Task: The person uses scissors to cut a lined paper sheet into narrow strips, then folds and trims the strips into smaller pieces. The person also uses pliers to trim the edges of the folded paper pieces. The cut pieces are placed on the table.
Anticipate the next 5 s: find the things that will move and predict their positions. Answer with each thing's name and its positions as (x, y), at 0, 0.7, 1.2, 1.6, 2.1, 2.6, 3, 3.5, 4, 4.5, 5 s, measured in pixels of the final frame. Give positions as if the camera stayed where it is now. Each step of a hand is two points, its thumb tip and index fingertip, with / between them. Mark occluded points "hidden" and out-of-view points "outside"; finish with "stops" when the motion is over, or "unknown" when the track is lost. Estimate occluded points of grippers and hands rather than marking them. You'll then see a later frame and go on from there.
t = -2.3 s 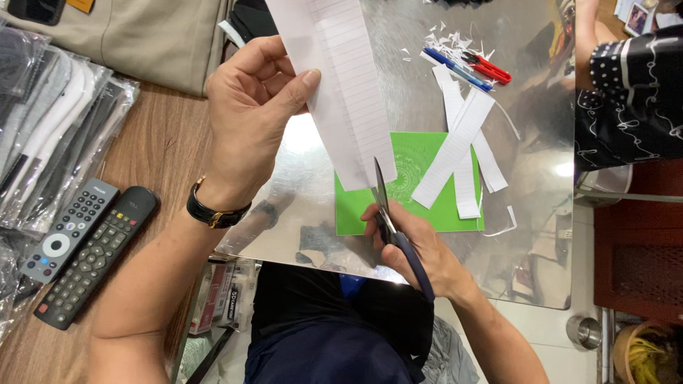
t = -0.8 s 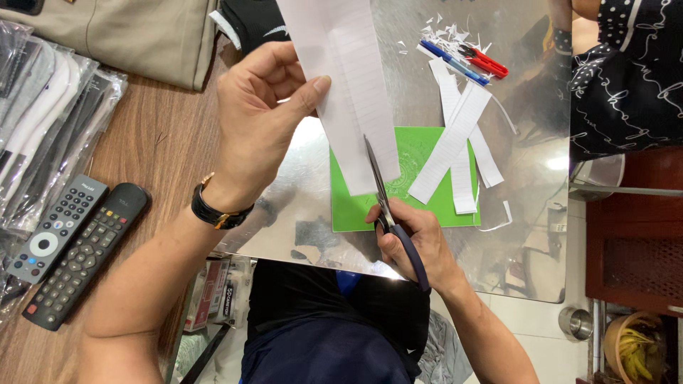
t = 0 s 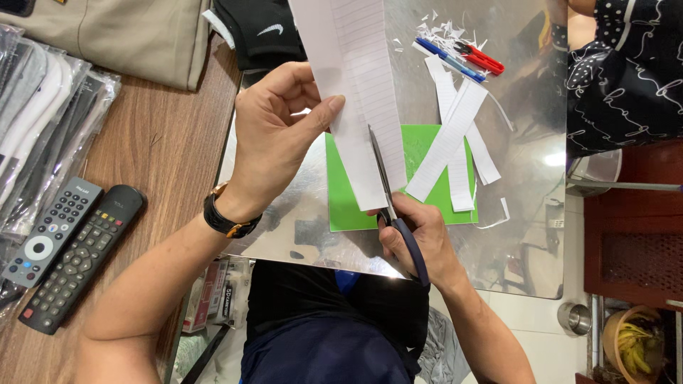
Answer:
scissors with dark blue handles: (392, 211) (399, 210) (401, 203) (399, 207) (393, 208) (396, 209) (397, 202) (389, 204) (391, 200) (387, 204) (389, 198)
lined white paper sheet: (355, 94) (366, 103) (374, 110) (370, 110) (363, 116) (364, 122) (373, 134) (364, 138) (372, 154) (365, 161) (370, 171)
left hand: (339, 102)/(339, 77) (351, 117)/(352, 97) (364, 136)/(366, 115) (359, 127)/(361, 114) (349, 113)/(347, 131) (354, 121)/(353, 119) (363, 138)/(365, 119) (348, 111)/(351, 115) (360, 129)/(357, 147) (352, 120)/(353, 132) (359, 130)/(353, 151)
right hand: (380, 235)/(370, 214) (384, 229)/(376, 214) (384, 224)/(389, 209) (385, 227)/(382, 214) (380, 233)/(375, 210) (384, 234)/(375, 202) (387, 230)/(372, 196) (379, 230)/(379, 215) (381, 222)/(369, 195) (376, 224)/(373, 214) (376, 215)/(363, 194)

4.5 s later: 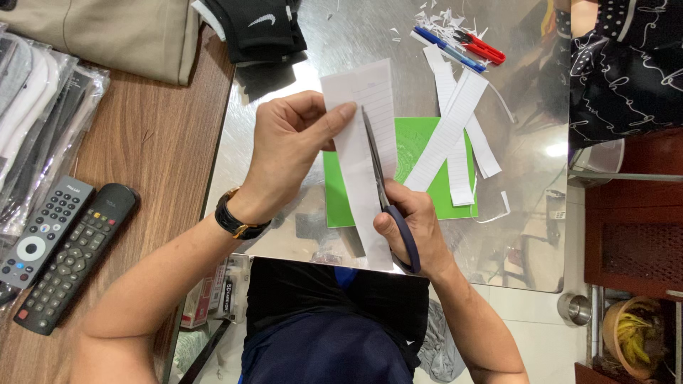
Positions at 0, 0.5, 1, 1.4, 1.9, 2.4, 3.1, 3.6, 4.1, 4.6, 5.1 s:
scissors with dark blue handles: (384, 198) (388, 193) (385, 189) (423, 172) (535, 144) (551, 154) stops
lined white paper sheet: (362, 155) (367, 165) (366, 179) (358, 184) (338, 161) (341, 167) (330, 160) (327, 166) (321, 158) (317, 147) (317, 140)
white paper strip: hidden hidden hidden (396, 143) (396, 143) (395, 167) (401, 150) (356, 169) (335, 153) hidden hidden
left hand: (347, 113)/(349, 125) (355, 123)/(349, 145) (358, 128)/(350, 151) (349, 117)/(352, 129) (327, 96)/(335, 101) (329, 100)/(336, 105) (315, 92)/(317, 91) (291, 89)/(326, 90) (299, 92)/(321, 95) (299, 82)/(321, 95) (309, 83)/(328, 101)
right hand: (374, 219)/(370, 208) (374, 210)/(361, 189) (374, 208)/(363, 195) (417, 158)/(396, 167) (516, 153)/(536, 134) (369, 111)/(395, 104) (370, 100)/(384, 80) (312, 120)/(337, 98) (333, 143)/(341, 135) (319, 172)/(329, 176) (453, 94)/(474, 124)

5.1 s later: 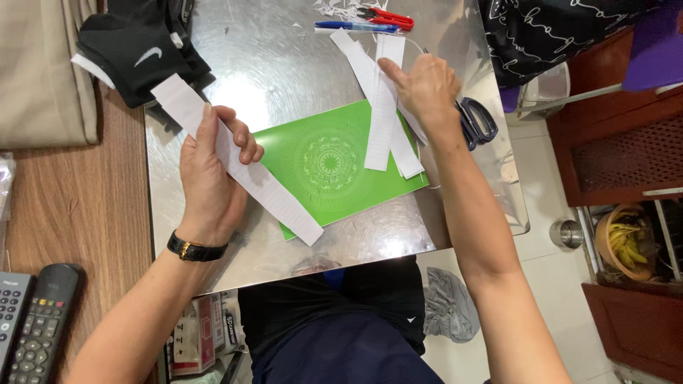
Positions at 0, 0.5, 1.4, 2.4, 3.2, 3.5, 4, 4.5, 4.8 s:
lined white paper sheet: (238, 162) (238, 167) (241, 174) (226, 172) (214, 157) (238, 151) (228, 162) (232, 163) (237, 173)
white paper strip: (383, 102) (365, 83) (208, 173) hidden hidden hidden hidden hidden hidden
white paper strip: (395, 128) (395, 128) (395, 128) (395, 128) (395, 128) (395, 128) (375, 93) (374, 77) (295, 122)
left hand: (207, 110)/(234, 121) (192, 112)/(229, 121) (189, 123)/(222, 106) (150, 99)/(140, 89) (118, 94)/(117, 82) (180, 119)/(200, 103) (181, 107)/(204, 102) (180, 109)/(212, 120) (135, 120)/(224, 112)
right hand: (380, 68)/(413, 91) (357, 62)/(363, 57) (247, 185)/(248, 179) (316, 162)/(286, 199) (320, 150)/(294, 180) (312, 148)/(305, 173) (362, 94)/(383, 87) (365, 83)/(376, 82) (311, 113)/(306, 129)

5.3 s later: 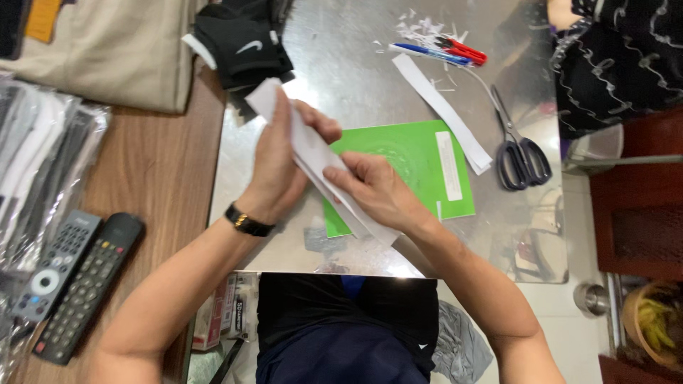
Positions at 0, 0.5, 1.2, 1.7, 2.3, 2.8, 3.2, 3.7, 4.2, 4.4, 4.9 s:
lined white paper sheet: (315, 162) (291, 143) (305, 155) (317, 169) (320, 171) (313, 164) (267, 143) (261, 136) (296, 154) (326, 146) (394, 85)
white paper strip: (442, 111) (445, 107) (364, 153) (338, 187) (330, 159) hidden hidden hidden hidden hidden hidden
left hand: (273, 90)/(305, 121) (244, 73)/(283, 92) (247, 86)/(306, 95) (257, 99)/(304, 105) (242, 89)/(305, 104) (279, 92)/(289, 112) (216, 87)/(246, 120) (158, 81)/(196, 122) (221, 68)/(261, 114) (274, 54)/(300, 96) (467, 71)/(457, 78)
right hand: (329, 173)/(331, 185) (440, 108)/(457, 99) (347, 129)/(335, 143) (319, 166)/(317, 183) (337, 152)/(331, 172) (327, 169)/(325, 172) (328, 212)/(328, 150) (480, 335)/(467, 283) (417, 219)/(409, 189) (425, 202)/(397, 138) (359, 141)/(369, 123)

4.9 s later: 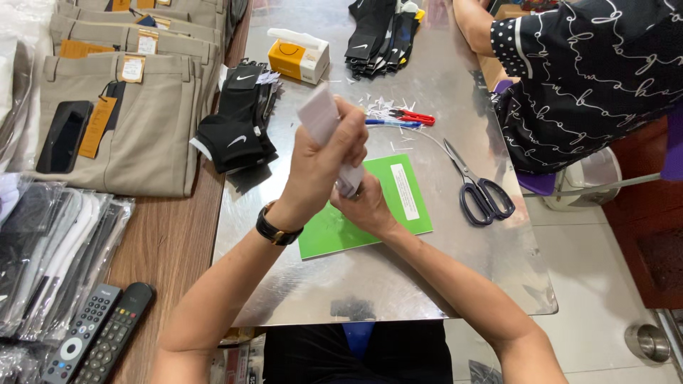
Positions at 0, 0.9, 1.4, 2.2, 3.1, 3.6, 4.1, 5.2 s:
lined white paper sheet: (334, 141) (347, 151) (282, 136) (349, 172) (344, 186) (354, 186) (318, 189) (322, 197)
left hand: (355, 119)/(356, 126) (366, 124)/(369, 145) (211, 89)/(243, 110) (283, 158)/(306, 162) (312, 204)/(313, 187) (313, 197)/(314, 186) (294, 173)/(304, 159) (314, 170)/(347, 171)
right hand: (329, 191)/(335, 176) (331, 194)/(339, 179) (392, 151)/(345, 155) (393, 160)/(394, 158) (391, 174)/(393, 169) (394, 187)/(395, 172) (370, 212)/(367, 210) (476, 201)/(491, 187)

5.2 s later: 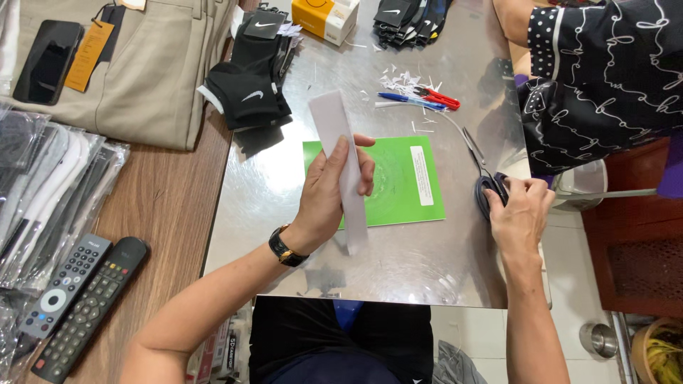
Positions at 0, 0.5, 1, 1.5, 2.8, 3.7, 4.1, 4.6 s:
scissors with dark blue handles: (486, 177) (480, 171) (367, 173) (373, 174) (382, 186) (386, 183) (492, 195) (489, 194)
lined white paper sheet: (344, 171) (339, 169) (342, 168) (349, 174) (357, 183) (367, 184) (263, 109) (334, 192)
left hand: (340, 139)/(373, 145) (335, 136)/(364, 120) (337, 139)/(356, 113) (347, 148)/(373, 133) (355, 158)/(373, 131) (363, 163)/(383, 138) (249, 91)/(288, 78) (346, 145)/(368, 155)
right hand: (488, 194)/(506, 182) (478, 192)/(489, 167) (352, 205)/(379, 155) (359, 204)/(379, 163) (367, 214)/(392, 174) (379, 212)/(396, 173) (484, 204)/(501, 182) (379, 214)/(377, 173)

